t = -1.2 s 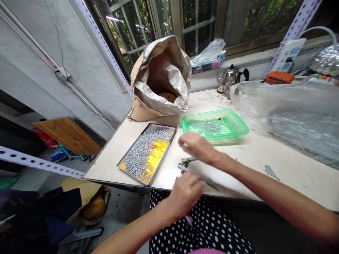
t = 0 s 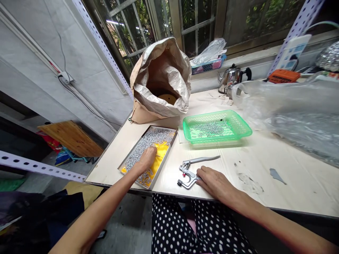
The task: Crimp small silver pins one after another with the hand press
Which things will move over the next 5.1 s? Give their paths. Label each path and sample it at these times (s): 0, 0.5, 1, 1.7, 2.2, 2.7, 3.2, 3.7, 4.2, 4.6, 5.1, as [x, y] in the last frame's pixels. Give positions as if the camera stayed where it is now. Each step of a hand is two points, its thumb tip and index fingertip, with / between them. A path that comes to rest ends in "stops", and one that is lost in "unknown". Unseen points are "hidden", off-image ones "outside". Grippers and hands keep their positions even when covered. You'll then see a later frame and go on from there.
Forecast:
silver hand press pliers: [192, 175] [191, 173] [193, 174] [196, 175] [195, 176] [194, 179] [198, 177] [209, 177] [211, 177] [210, 178] [196, 177]
small silver pin: hidden [179, 175] [182, 174] [187, 180] [187, 182] [187, 185] hidden hidden hidden hidden hidden
left hand: [153, 154]/[156, 157] [179, 174]/[178, 172] [182, 174]/[183, 175] [191, 182]/[186, 182] [193, 189]/[185, 186] [192, 190]/[185, 188] [197, 184]/[195, 171] [210, 186]/[207, 174] [212, 183]/[211, 175] [212, 182]/[212, 178] [215, 192]/[219, 187]
right hand: [199, 180]/[200, 181] [197, 179]/[199, 179] [199, 180]/[199, 178] [201, 179]/[201, 177] [201, 182]/[202, 180] [207, 188]/[200, 162] [207, 183]/[197, 163] [216, 185]/[216, 177] [215, 180]/[214, 176] [215, 180]/[214, 180] [215, 176]/[211, 168]

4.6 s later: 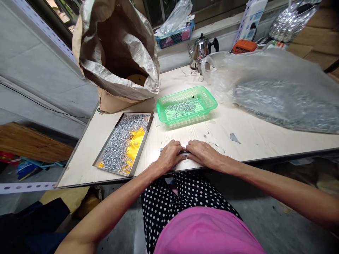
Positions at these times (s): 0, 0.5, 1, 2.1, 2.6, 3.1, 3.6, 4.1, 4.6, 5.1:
silver hand press pliers: [184, 153] [172, 154] [170, 157] [172, 157] [173, 157] [172, 157] [173, 158] [177, 155] [183, 153] [180, 148]
small silver pin: hidden hidden hidden [143, 146] [164, 163] [164, 164] [165, 165] hidden hidden hidden
left hand: [186, 156]/[186, 153] [188, 164]/[191, 159] [188, 163]/[192, 160] [142, 147]/[143, 149] [165, 162]/[161, 167] [168, 166]/[161, 169] [169, 165]/[161, 169] [178, 163]/[178, 151] [185, 157]/[183, 150] [184, 160]/[186, 151]
right hand: [187, 154]/[187, 154] [188, 151]/[185, 144] [173, 149]/[171, 149] [175, 161]/[177, 157] [181, 159]/[180, 160] [181, 160]/[181, 161] [182, 161]/[178, 140] [182, 158]/[176, 144] [189, 155]/[190, 152] [187, 155]/[189, 145]

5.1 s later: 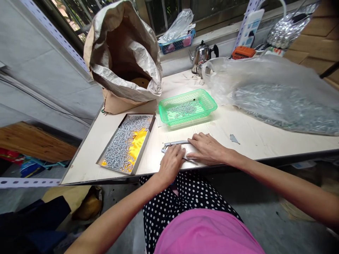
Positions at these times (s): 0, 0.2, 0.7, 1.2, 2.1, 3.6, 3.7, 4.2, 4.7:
silver hand press pliers: [181, 148] [174, 153] [170, 155] [170, 158] [172, 156] [174, 157] [173, 157] [174, 157] [182, 152]
small silver pin: hidden hidden hidden hidden [158, 151] [164, 162] [164, 162] [163, 162] hidden
left hand: [185, 159]/[187, 150] [197, 173]/[195, 160] [199, 176]/[194, 161] [142, 138]/[143, 142] [156, 153]/[159, 151] [166, 163]/[161, 162] [165, 164]/[161, 162] [166, 163]/[160, 163] [184, 161]/[185, 144]
right hand: [188, 155]/[190, 145] [190, 143]/[191, 143] [163, 159]/[165, 160] [171, 109]/[168, 109] [179, 159]/[180, 160] [185, 165]/[180, 138] [185, 164]/[180, 139] [184, 159]/[178, 142] [189, 162]/[185, 142]

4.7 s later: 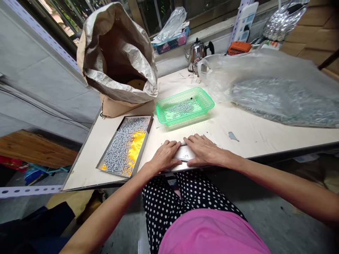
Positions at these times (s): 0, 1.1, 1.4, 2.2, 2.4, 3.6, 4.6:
silver hand press pliers: [181, 152] [173, 153] [170, 155] [164, 154] [166, 153] [172, 154] [172, 155]
small silver pin: hidden hidden hidden hidden [141, 135] [165, 160] [164, 161]
left hand: [183, 161]/[184, 145] [194, 177]/[189, 160] [196, 180]/[190, 160] [137, 135]/[138, 139] [141, 136]/[142, 139] [166, 160]/[162, 164] [162, 164]/[162, 166]
right hand: [188, 162]/[183, 142] [187, 144]/[188, 142] [177, 143]/[176, 142] [164, 106]/[162, 104] [171, 145]/[173, 143] [178, 158]/[179, 158] [182, 159]/[178, 161]

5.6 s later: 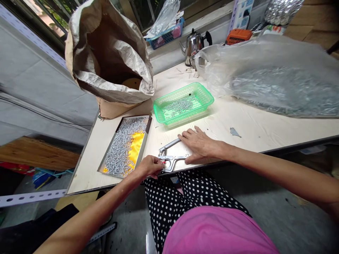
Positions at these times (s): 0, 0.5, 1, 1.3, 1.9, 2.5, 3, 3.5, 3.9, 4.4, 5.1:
silver hand press pliers: [172, 157] [178, 153] [181, 154] [179, 152] [167, 158] [156, 162] [165, 159] [169, 157] [170, 157] [170, 158] [173, 155]
small silver pin: [164, 165] hidden hidden hidden hidden [151, 117] hidden hidden hidden hidden hidden
small silver pin: hidden hidden hidden hidden hidden hidden [140, 136] [162, 163] [162, 165] [162, 166] hidden
left hand: [170, 166]/[162, 170] [179, 161]/[178, 148] [182, 157]/[181, 159] [182, 162]/[184, 153] [204, 186]/[197, 163] [136, 136]/[139, 136] [139, 137]/[141, 138] [164, 163]/[160, 167] [167, 164]/[159, 169] [167, 167]/[160, 169] [174, 162]/[172, 153]
right hand: [186, 162]/[179, 139] [185, 159]/[184, 149] [182, 158]/[185, 158] [185, 160]/[185, 147] [167, 155]/[165, 154] [154, 120]/[151, 119] [175, 165]/[175, 163] [179, 157]/[181, 159] [180, 156]/[181, 158] [181, 164]/[175, 143] [181, 160]/[172, 142]

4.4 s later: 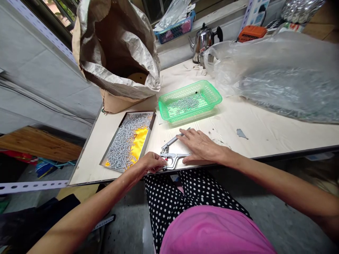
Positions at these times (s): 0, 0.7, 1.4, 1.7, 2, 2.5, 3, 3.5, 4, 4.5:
silver hand press pliers: [174, 156] [177, 153] [186, 152] [183, 149] [174, 154] [170, 159] stops
small silver pin: hidden hidden hidden hidden hidden hidden hidden [137, 130] [130, 141] [148, 158]
left hand: [171, 164]/[163, 167] [177, 160]/[176, 151] [187, 155]/[184, 153] [186, 159]/[185, 149] [195, 178]/[192, 161] [192, 193]/[195, 182] [139, 130]/[141, 131] [137, 131]/[139, 133] [133, 144]/[133, 141] [150, 159]/[149, 158]
right hand: [184, 162]/[179, 141] [185, 158]/[176, 140] [188, 155]/[190, 155] [190, 158]/[190, 144] [190, 140]/[190, 140] [160, 163]/[163, 163] [173, 97]/[169, 94] [155, 137]/[156, 140] [130, 140]/[131, 143] [164, 153]/[162, 149]

